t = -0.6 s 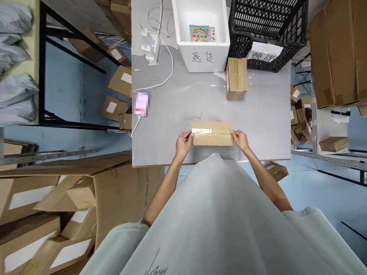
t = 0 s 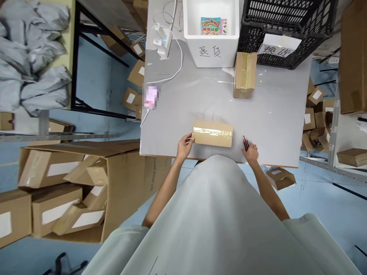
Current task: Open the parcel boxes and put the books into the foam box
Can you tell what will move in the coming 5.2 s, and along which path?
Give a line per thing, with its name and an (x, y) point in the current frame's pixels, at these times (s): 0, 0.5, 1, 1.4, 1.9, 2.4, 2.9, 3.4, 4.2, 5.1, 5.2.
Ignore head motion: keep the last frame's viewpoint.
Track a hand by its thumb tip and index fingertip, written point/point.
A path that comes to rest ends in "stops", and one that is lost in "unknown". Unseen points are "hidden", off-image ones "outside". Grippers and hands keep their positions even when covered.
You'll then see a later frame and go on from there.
red and black utility knife: (246, 144) (246, 141) (203, 135) (200, 134) (197, 134) (198, 134) (222, 136) (252, 139) (238, 143) (240, 147) (239, 149)
left hand: (194, 137)/(193, 134) (194, 138)/(193, 133) (198, 139)/(200, 128) (199, 140)/(201, 128) (198, 139)/(201, 128) (197, 139)/(200, 127) (197, 138)/(198, 127) (198, 138)/(196, 126) (217, 137)/(220, 125) stops
right hand: (242, 149)/(248, 145) (243, 144)/(246, 141) (213, 139)/(211, 134) (210, 135)/(207, 133) (205, 134)/(203, 133) (205, 136)/(203, 134) (226, 138)/(222, 138) (252, 143)/(251, 137) (230, 145)/(233, 143) (233, 150)/(234, 144) (234, 153)/(234, 147)

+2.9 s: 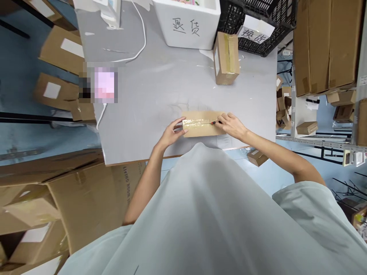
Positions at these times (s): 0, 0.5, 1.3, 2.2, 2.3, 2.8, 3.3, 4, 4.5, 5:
long cardboard parcel box: (203, 124) (203, 124) (202, 125) (200, 125) (200, 126) (202, 123) (186, 124) (191, 129) (193, 126) (192, 126)
red and black utility knife: (218, 122) (242, 122) (224, 129) (225, 133) (226, 135) (236, 140) (227, 135) (222, 132) (216, 134) (215, 128)
left hand: (188, 130)/(185, 118) (188, 129)/(183, 116) (208, 126)/(209, 114) (206, 126)/(205, 113) (206, 126)/(206, 114) (206, 123)/(205, 111) (179, 119)/(158, 108) (196, 134)/(199, 117) (199, 126)/(192, 115) (200, 126)/(191, 115)
right hand: (221, 124)/(216, 126) (243, 127)/(241, 121) (222, 132)/(223, 130) (225, 136)/(225, 131) (226, 139)/(225, 134) (234, 142)/(234, 139) (224, 138)/(224, 137) (219, 134)/(218, 133) (215, 138)/(216, 133) (214, 132)/(214, 127)

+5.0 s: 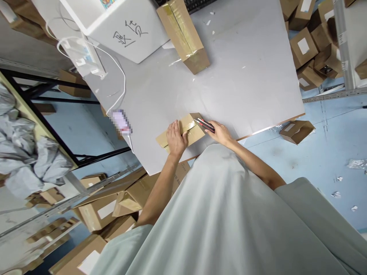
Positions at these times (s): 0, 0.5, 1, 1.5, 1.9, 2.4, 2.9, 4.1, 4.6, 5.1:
long cardboard parcel box: (181, 132) (181, 132) (185, 137) (186, 139) (187, 139) (185, 134) (187, 135) (185, 126) (187, 125) (189, 123)
red and black utility knife: (206, 125) (203, 123) (214, 135) (216, 140) (215, 138) (225, 136) (236, 118) (217, 134) stops
left hand: (186, 130)/(178, 120) (187, 131)/(178, 121) (188, 135)/(184, 124) (185, 134)/(189, 136) (202, 148)/(198, 138) (201, 142)/(198, 138) (190, 148)/(191, 147) (164, 141)/(166, 137) (180, 144)/(171, 133) (179, 142)/(178, 137)
right hand: (206, 130)/(205, 124) (207, 128)/(203, 121) (217, 141)/(214, 136) (219, 142)/(216, 137) (218, 140)/(216, 134) (228, 139)/(225, 131) (238, 119)/(241, 116) (216, 122)/(216, 118) (201, 110)/(198, 98) (200, 105)/(200, 102)

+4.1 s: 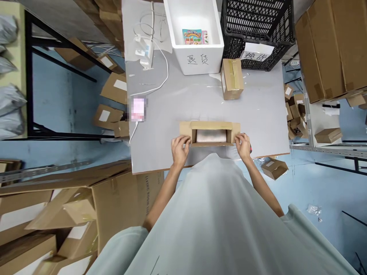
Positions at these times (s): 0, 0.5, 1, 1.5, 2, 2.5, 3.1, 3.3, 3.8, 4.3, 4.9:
long cardboard parcel box: (210, 134) (211, 133) (210, 133) (211, 132) (210, 135) (213, 131) (216, 120) stops
white foam wrapping sheet: (211, 136) (211, 136) (211, 136) (211, 134) (211, 134) (208, 130) (228, 126) (223, 133) (227, 129) (220, 131) (210, 121)
left hand: (190, 140)/(190, 138) (198, 148)/(194, 136) (197, 145)/(197, 142) (205, 141)/(203, 134) (208, 142)/(202, 137) (202, 132)/(205, 127) (203, 130)/(204, 123) (211, 141)/(213, 139) (223, 137)/(221, 137) (210, 134)/(211, 130) (215, 140)/(210, 132)
right hand: (236, 138)/(234, 136) (229, 126)/(228, 117) (225, 123)/(224, 121) (222, 140)/(221, 138) (211, 144)/(220, 136) (210, 144)/(218, 139) (235, 129)/(230, 125) (230, 133)/(226, 130) (233, 128)/(230, 126) (233, 131)/(224, 133) (205, 143)/(209, 129)

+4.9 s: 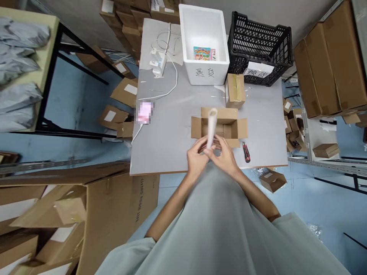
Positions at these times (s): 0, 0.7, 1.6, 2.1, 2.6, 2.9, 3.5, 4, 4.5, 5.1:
long cardboard parcel box: (219, 128) (219, 128) (218, 128) (258, 128) (282, 142) stops
white foam wrapping sheet: (212, 128) (184, 142) (174, 142) (174, 142) (174, 142) (174, 142) (176, 143) (194, 140) (215, 135) (217, 144)
small yellow and green book: hidden (186, 142) (175, 141) (175, 141) (175, 141) (175, 141) (177, 143) (195, 140) (219, 137) (215, 145)
left hand: (215, 146)/(211, 139) (173, 144)/(176, 144) (199, 133)/(198, 133) (239, 126)/(238, 125) (269, 127)/(266, 125) (222, 135)/(220, 132) unknown
right hand: (205, 149)/(211, 135) (207, 141)/(206, 138) (236, 133)/(240, 132) (277, 142)/(273, 144) (291, 162)/(285, 161) (276, 151)/(275, 147) (186, 146)/(187, 144) (200, 146)/(199, 144) (211, 147)/(214, 140) (229, 140)/(225, 148)

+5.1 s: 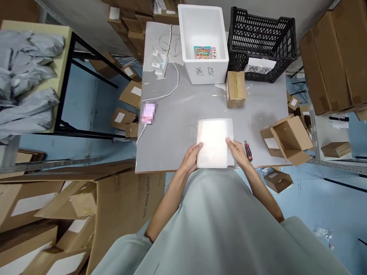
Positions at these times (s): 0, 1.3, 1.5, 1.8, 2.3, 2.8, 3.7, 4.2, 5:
white foam wrapping sheet: (214, 143) (209, 142) (207, 142) (204, 142) (197, 145) (195, 143) (188, 139) (205, 135) (214, 135)
small yellow and green book: (213, 144) (211, 142) (211, 142) (213, 142) (209, 144) (220, 141) (227, 138) (227, 139) (228, 136)
left hand: (203, 142)/(208, 144) (198, 143)/(203, 144) (205, 143)/(208, 145) (192, 139)/(194, 142) (189, 144)/(191, 145) unknown
right hand: (226, 139)/(223, 146) (216, 142)/(216, 140) (208, 144)/(211, 140) (214, 140)/(216, 143) (202, 146)/(211, 139) (225, 143)/(225, 141) (229, 143)/(229, 140) (217, 145)/(226, 136) (227, 140)/(225, 141)

